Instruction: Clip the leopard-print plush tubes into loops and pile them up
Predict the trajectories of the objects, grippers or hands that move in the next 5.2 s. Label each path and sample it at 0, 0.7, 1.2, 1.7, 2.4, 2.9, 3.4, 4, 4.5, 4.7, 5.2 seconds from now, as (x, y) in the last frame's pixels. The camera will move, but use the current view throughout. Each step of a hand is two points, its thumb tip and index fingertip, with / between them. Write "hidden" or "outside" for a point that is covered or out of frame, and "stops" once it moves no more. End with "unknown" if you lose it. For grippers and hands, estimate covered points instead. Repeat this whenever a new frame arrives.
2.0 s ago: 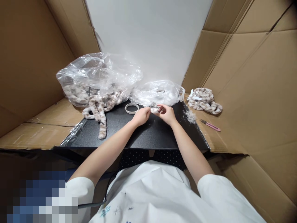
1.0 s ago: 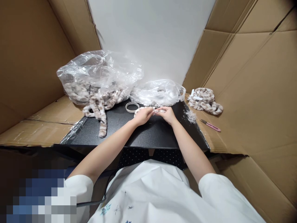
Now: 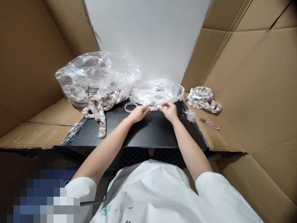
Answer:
right hand: (159, 108)/(161, 106) (157, 110)/(158, 107) (155, 114)/(156, 110) (152, 113)/(154, 109) (154, 112)/(155, 106) (153, 111)/(155, 109) (152, 112)/(154, 108) (152, 112)/(154, 104) (154, 111)/(153, 110) (152, 112)/(153, 112) (152, 113)/(154, 116)

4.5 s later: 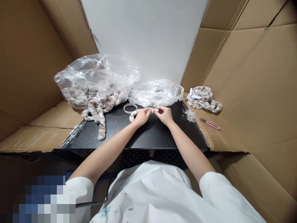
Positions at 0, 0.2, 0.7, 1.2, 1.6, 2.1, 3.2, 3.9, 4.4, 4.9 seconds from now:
leopard-print plush tube: (151, 110) (152, 111) (151, 112) (141, 111) (152, 113) (150, 106) (152, 111) stops
left hand: (152, 110)/(150, 115) (152, 110)/(148, 115) (154, 111)/(150, 117) (154, 114)/(153, 116) (153, 113)/(149, 118) (141, 103)/(136, 110) (153, 113)/(149, 117) (153, 112)/(150, 117) (150, 113)/(153, 112) (151, 111)/(152, 111)
right hand: (153, 112)/(153, 111) (152, 113)/(152, 113) (151, 114)/(153, 117) (153, 115)/(154, 119) (153, 114)/(156, 116) (165, 102)/(169, 105) (154, 113)/(156, 108) (151, 114)/(155, 106) (151, 116)/(153, 107) (152, 113)/(154, 110)

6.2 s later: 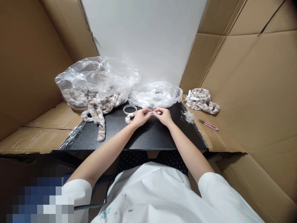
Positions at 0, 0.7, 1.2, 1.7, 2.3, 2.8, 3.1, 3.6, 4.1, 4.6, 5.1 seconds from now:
leopard-print plush tube: (149, 113) (150, 112) (150, 113) (134, 115) (151, 112) (151, 113) (151, 112) (151, 113) (150, 110) stops
left hand: (152, 114)/(152, 113) (151, 114)/(148, 118) (151, 114)/(150, 118) (153, 115)/(151, 118) (151, 111)/(150, 117) (152, 112)/(150, 118) (153, 111)/(152, 118) (151, 112)/(151, 117) (148, 110)/(146, 116) stops

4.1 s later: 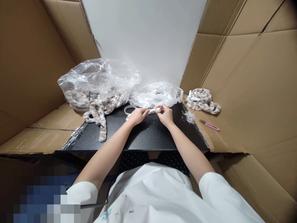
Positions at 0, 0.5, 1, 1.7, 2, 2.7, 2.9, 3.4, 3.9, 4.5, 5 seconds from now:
left hand: (148, 111)/(146, 116) (151, 112)/(149, 117) (150, 112)/(147, 116) (152, 112)/(150, 118) (153, 112)/(152, 118) (151, 112)/(149, 117) (151, 112)/(149, 117) (152, 113)/(148, 118) (151, 113)/(147, 118) (151, 113)/(150, 118) (152, 114)/(153, 114)
right hand: (156, 112)/(156, 108) (152, 113)/(155, 107) (153, 112)/(155, 109) (151, 114)/(153, 109) (152, 115)/(151, 111) (152, 113)/(155, 109) (151, 114)/(153, 110) (151, 115)/(152, 113) (152, 114)/(153, 111) (151, 115)/(152, 113) (155, 115)/(152, 112)

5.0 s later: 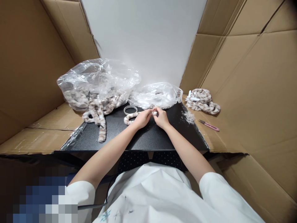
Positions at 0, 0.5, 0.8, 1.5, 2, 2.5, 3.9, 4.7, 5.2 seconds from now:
leopard-print plush tube: (153, 113) (151, 110) (150, 110) (140, 112) (131, 109) stops
white tape roll: (130, 110) (130, 110) (130, 110) (131, 110) (123, 109) hidden hidden hidden hidden
left hand: (152, 114)/(153, 114) (148, 110)/(147, 111) (148, 111)/(147, 115) (142, 115)/(141, 114) (131, 111)/(133, 110) (129, 110)/(131, 108) stops
right hand: (154, 115)/(152, 112) (158, 111)/(159, 109) (154, 112)/(155, 108) (136, 130)/(136, 119) (152, 120)/(154, 113) (159, 118)/(162, 111) (133, 127)/(135, 117) (167, 118)/(167, 110) (159, 126)/(158, 117)

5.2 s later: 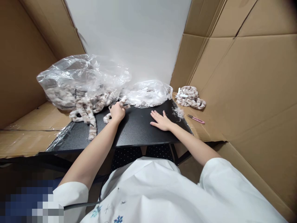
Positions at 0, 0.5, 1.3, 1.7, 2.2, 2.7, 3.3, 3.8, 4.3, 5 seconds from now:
leopard-print plush tube: (121, 105) (122, 105) (130, 107) (138, 110) (137, 110) (141, 112) (140, 112) (140, 111) stops
left hand: (121, 109)/(122, 106) (121, 109)/(122, 107) (129, 110)/(131, 108) (139, 112)/(140, 113) (143, 113)/(139, 112) (143, 115)/(140, 117) (144, 114)/(141, 116) (144, 114)/(140, 116) (144, 113)/(142, 115) (139, 109)/(139, 102)
right hand: (151, 123)/(150, 114) (161, 125)/(158, 115) (169, 113)/(167, 106) (143, 112)/(143, 110) (148, 114)/(146, 114) (147, 114)/(147, 114) (145, 114)/(145, 113) (146, 113)/(145, 113) stops

